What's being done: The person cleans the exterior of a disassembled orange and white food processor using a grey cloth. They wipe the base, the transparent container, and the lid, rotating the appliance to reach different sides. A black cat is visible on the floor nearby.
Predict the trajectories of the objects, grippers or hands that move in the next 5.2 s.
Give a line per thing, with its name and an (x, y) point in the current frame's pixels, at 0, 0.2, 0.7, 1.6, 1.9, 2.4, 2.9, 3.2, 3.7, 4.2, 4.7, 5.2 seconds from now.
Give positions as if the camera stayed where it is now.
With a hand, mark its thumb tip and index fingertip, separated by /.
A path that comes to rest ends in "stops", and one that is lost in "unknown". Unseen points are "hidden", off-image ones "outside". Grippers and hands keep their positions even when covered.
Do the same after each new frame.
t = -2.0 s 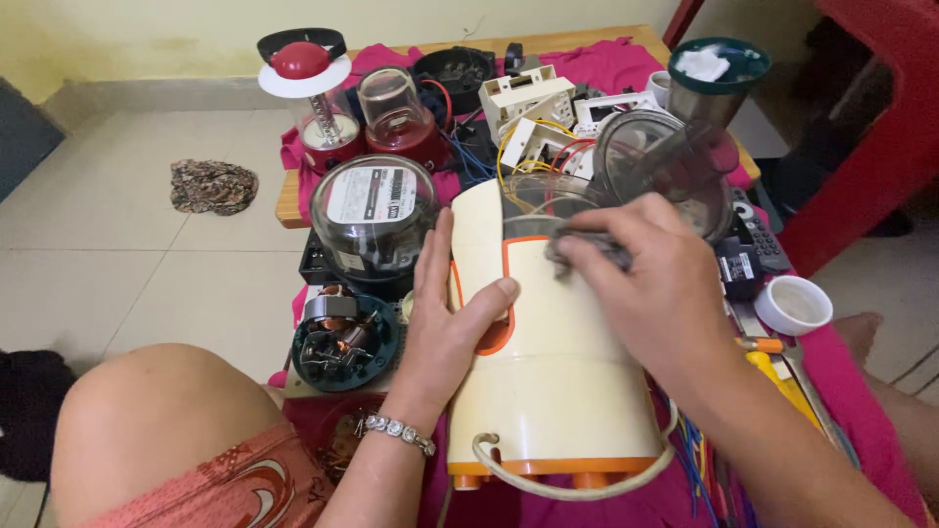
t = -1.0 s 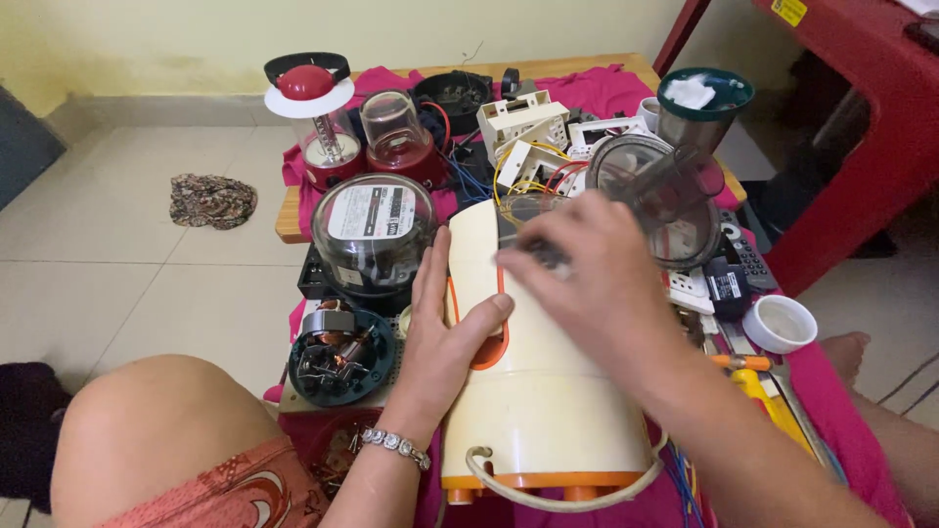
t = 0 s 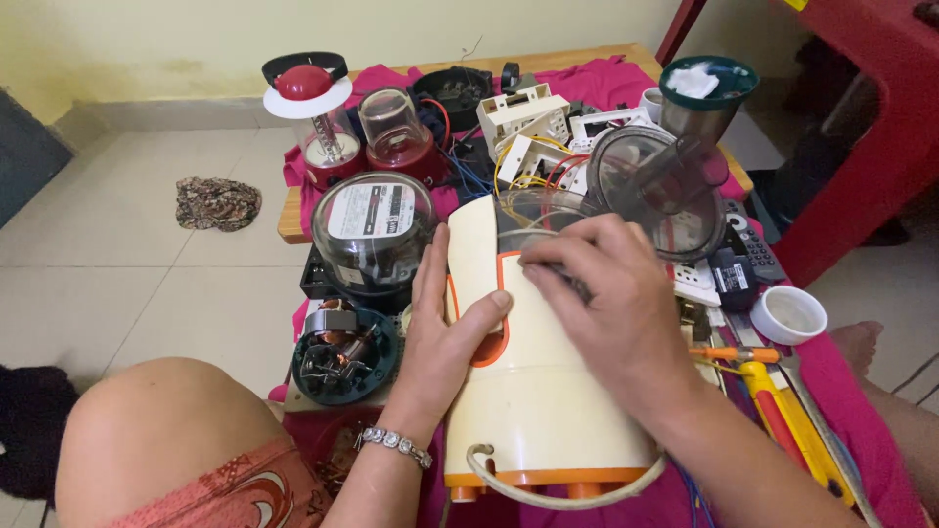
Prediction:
orange and white food processor: (546, 349) (544, 346) (544, 350) (544, 344) (540, 344) (554, 320) (546, 316) (550, 311) (566, 314) (559, 321) (542, 312) (543, 312)
grey cloth: (558, 276) (624, 272) (562, 291) hidden hidden (671, 333) (643, 256) (643, 256) (671, 274) (650, 315) (622, 348) (592, 279)
left hand: (512, 291)/(444, 216) (511, 295)/(444, 219) (511, 297)/(445, 222) (500, 296)/(421, 259) (494, 298)/(423, 270) (454, 294)/(438, 256) (434, 299)/(493, 291) (434, 290)/(469, 283) (500, 297)/(446, 256) (480, 309)/(441, 267) (471, 307)/(416, 270) (477, 315)/(420, 269)
right hand: (532, 270)/(525, 259) (599, 280)/(601, 266) (537, 284)/(531, 272) (638, 332)/(617, 330) (630, 329)/(602, 340) (663, 278)/(633, 299) (637, 271)/(624, 268) (636, 271)/(627, 258) (673, 284)/(683, 282) (642, 330)/(645, 308) (637, 366)/(621, 339) (595, 285)/(592, 266)

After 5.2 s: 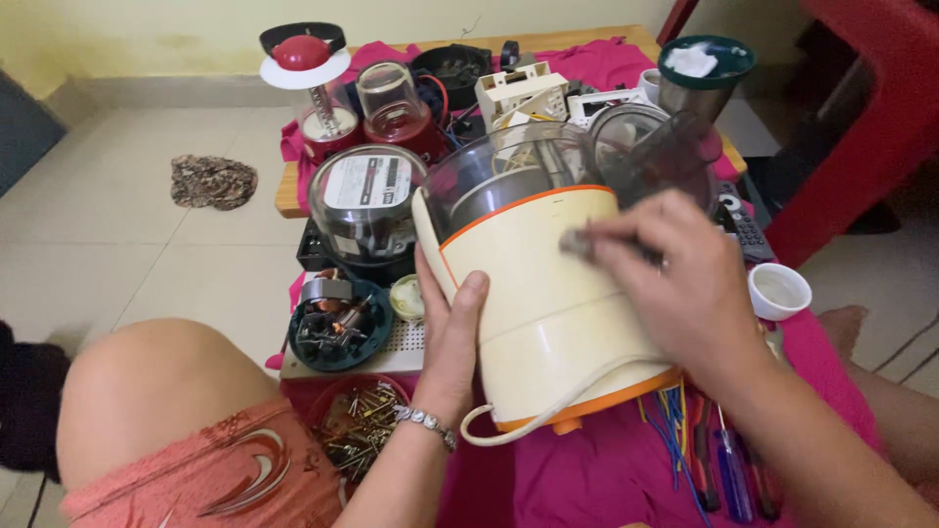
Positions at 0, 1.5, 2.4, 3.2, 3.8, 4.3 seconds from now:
orange and white food processor: (543, 282) (565, 275) (567, 275) (562, 273) (565, 267) (572, 271)
grey cloth: (593, 245) (666, 283) (679, 286) (621, 252) (618, 267) (664, 254)
left hand: (479, 281)/(421, 240) (503, 273)/(430, 245) (505, 269)/(440, 241) (495, 271)/(442, 238) (504, 277)/(442, 238) (508, 277)/(442, 241)
right hand: (595, 250)/(593, 232) (672, 289)/(662, 274) (697, 299)/(685, 286) (617, 264)/(616, 243) (614, 277)/(614, 266) (660, 238)/(646, 238)

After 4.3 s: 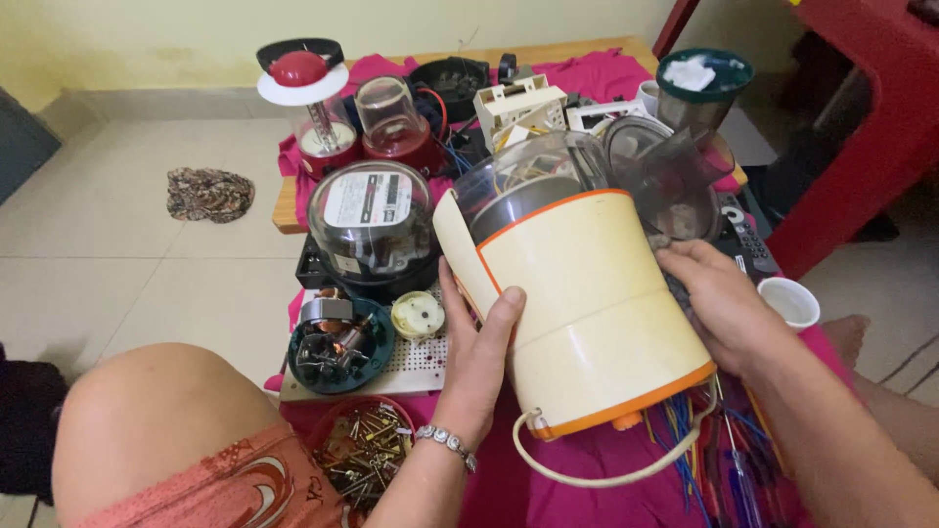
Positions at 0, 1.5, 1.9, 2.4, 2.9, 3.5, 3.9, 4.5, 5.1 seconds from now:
orange and white food processor: (577, 289) (564, 276) (560, 281) (565, 286) (560, 289) (559, 290) (548, 282) (552, 287) (558, 291)
grey cloth: (669, 271) (654, 207) (641, 216) (645, 221) (640, 255) (605, 212) (590, 243) (616, 209) (623, 197)
left hand: (512, 298)/(444, 259) (482, 304)/(469, 272) (474, 302)/(486, 282) (549, 317)/(444, 282) (541, 320)/(443, 282) (540, 322)/(447, 286) (527, 319)/(442, 287) (527, 324)/(447, 284) (534, 325)/(450, 287)
right hand: (665, 255)/(650, 254) (657, 215)/(666, 216) (645, 225)/(653, 230) (648, 231)/(661, 231) (632, 260)/(646, 257) (607, 218)/(606, 204) (592, 245)/(589, 233) (623, 213)/(627, 206) (629, 200)/(632, 196)

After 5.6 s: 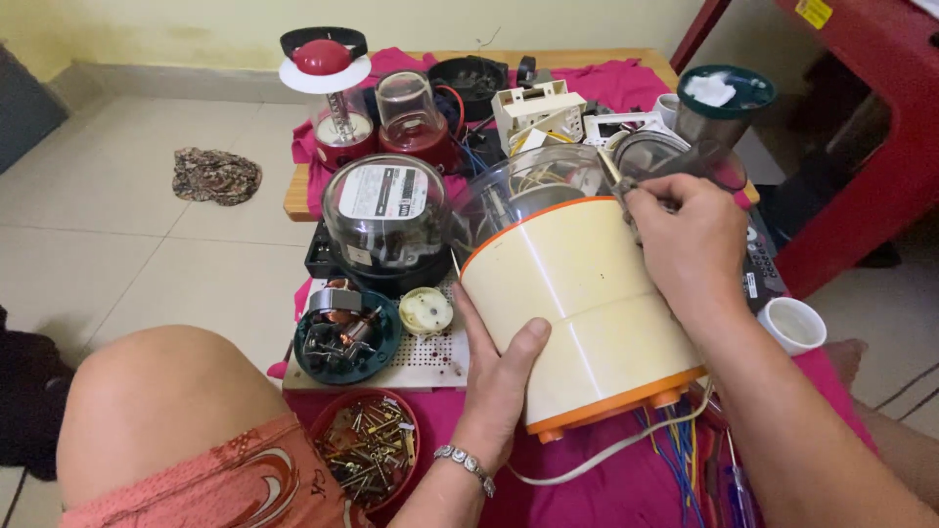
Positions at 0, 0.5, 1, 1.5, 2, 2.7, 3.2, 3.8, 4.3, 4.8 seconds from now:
grey cloth: (631, 195) (626, 197) (616, 198) (611, 200) (494, 244) (623, 207) (594, 281) (607, 287) (603, 273) (593, 274)
right hand: (639, 198)/(644, 198) (631, 202)/(637, 203) (616, 199)/(626, 202) (616, 204)/(626, 208) (490, 248)/(500, 246) (631, 202)/(630, 196) (595, 283)/(593, 275) (614, 290)/(612, 286) (601, 275)/(621, 280) (592, 276)/(614, 283)

